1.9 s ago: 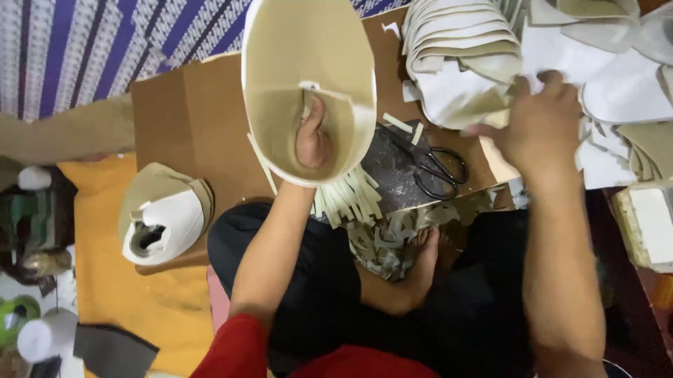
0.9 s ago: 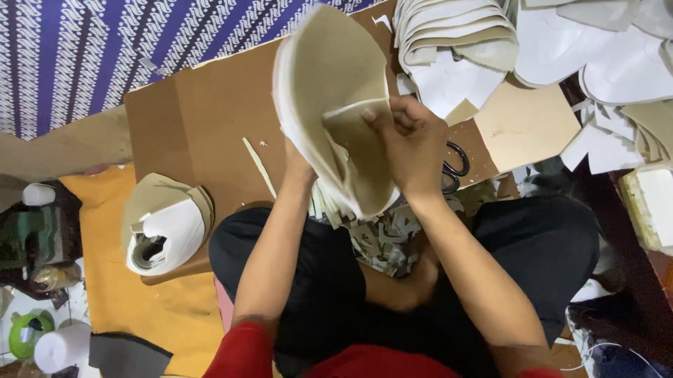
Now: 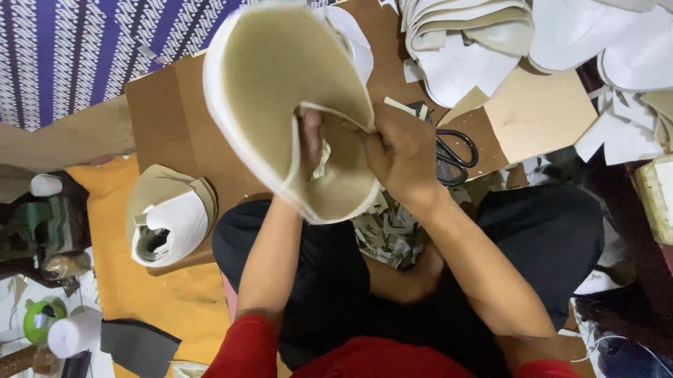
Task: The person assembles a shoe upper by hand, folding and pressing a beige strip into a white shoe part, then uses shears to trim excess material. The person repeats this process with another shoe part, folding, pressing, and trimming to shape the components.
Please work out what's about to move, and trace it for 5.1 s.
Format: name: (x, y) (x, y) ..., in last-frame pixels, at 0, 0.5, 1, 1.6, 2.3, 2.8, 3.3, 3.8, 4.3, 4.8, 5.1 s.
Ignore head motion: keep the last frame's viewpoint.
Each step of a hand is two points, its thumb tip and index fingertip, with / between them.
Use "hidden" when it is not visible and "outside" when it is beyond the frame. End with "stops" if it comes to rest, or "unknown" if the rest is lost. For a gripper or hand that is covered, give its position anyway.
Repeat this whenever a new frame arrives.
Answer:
white shoe upper with beige lining: (294, 113) (320, 193) (350, 203) (358, 163) (353, 180) (408, 121) (408, 111) (382, 90) (429, 94) (390, 133) (363, 107)
left hand: (313, 90)/(328, 90) (320, 128)/(329, 124) (314, 159)/(321, 152) (353, 118)/(360, 105) (366, 141)/(372, 146) (383, 145)/(380, 133) (391, 126)/(383, 121) (359, 104)/(353, 115) (295, 103)/(382, 123) (378, 147)/(384, 110) (376, 118)/(354, 89)
right hand: (356, 121)/(359, 119) (360, 122)/(359, 72) (384, 113)/(372, 113) (370, 139)/(377, 117) (387, 159)/(386, 138) (392, 145)/(390, 147) (380, 122)/(406, 120) (396, 127)/(407, 124) (427, 108)/(431, 85) (408, 147)/(400, 121) (477, 79)/(462, 91)

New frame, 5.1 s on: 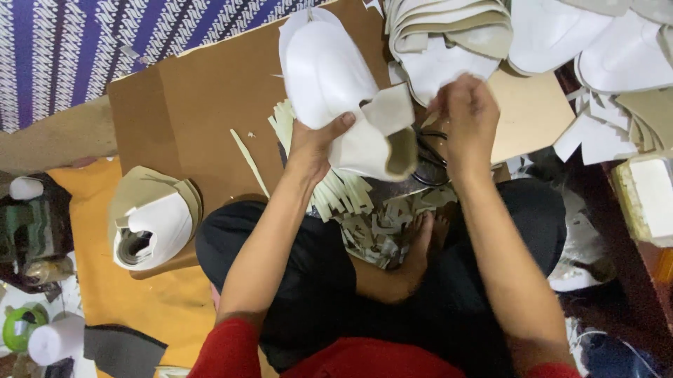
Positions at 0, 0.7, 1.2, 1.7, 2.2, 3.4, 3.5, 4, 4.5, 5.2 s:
white shoe upper with beige lining: (345, 105) (355, 94) (370, 92) (368, 104) (377, 94) (376, 151) (383, 146) (364, 125) (392, 137) (385, 108)
left hand: (357, 116)/(336, 87) (383, 130)/(381, 111) (379, 122)/(376, 118) (382, 133)/(381, 120) (379, 138)/(383, 128) (374, 123)/(369, 125) (376, 123)/(370, 123) (336, 115)/(362, 103) (350, 140)/(372, 117) (372, 141)/(363, 118)
right hand: (455, 78)/(440, 89) (377, 89)/(390, 101) (401, 74)/(409, 90) (382, 103)/(382, 101) (405, 58)/(395, 78) (389, 143)/(392, 119) (392, 134)/(396, 108) (477, 91)/(529, 57) (446, 109)/(418, 108) (478, 58)/(404, 99)

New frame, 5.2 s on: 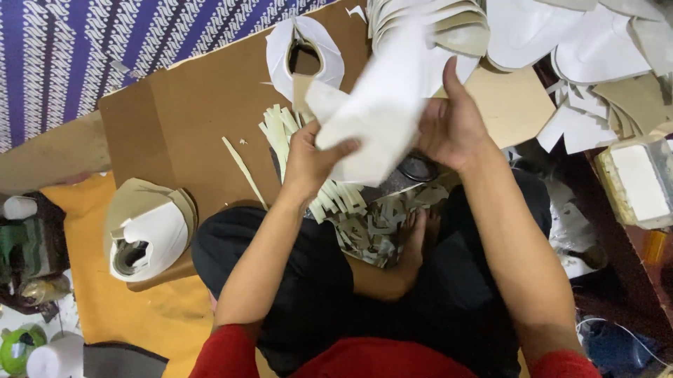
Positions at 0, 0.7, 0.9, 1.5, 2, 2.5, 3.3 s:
white shoe upper with beige lining: (370, 110) (322, 93) (311, 90) (340, 105) (352, 112) (364, 118) (376, 140)
large black shears: (412, 164) (401, 142) (420, 143) (400, 165) (407, 161) (418, 159) (458, 79)
left hand: (359, 143)/(350, 121) (333, 127)/(321, 98) (323, 115)/(309, 91) (350, 139)/(341, 114) (364, 138)/(357, 112) (376, 146)/(366, 125) (357, 149)/(371, 128)
right hand: (455, 59)/(388, 101) (412, 159)/(429, 145) (398, 165)/(416, 173) (393, 181)/(387, 175) (399, 177)/(377, 174) (401, 167)/(402, 194) (383, 130)/(409, 98)

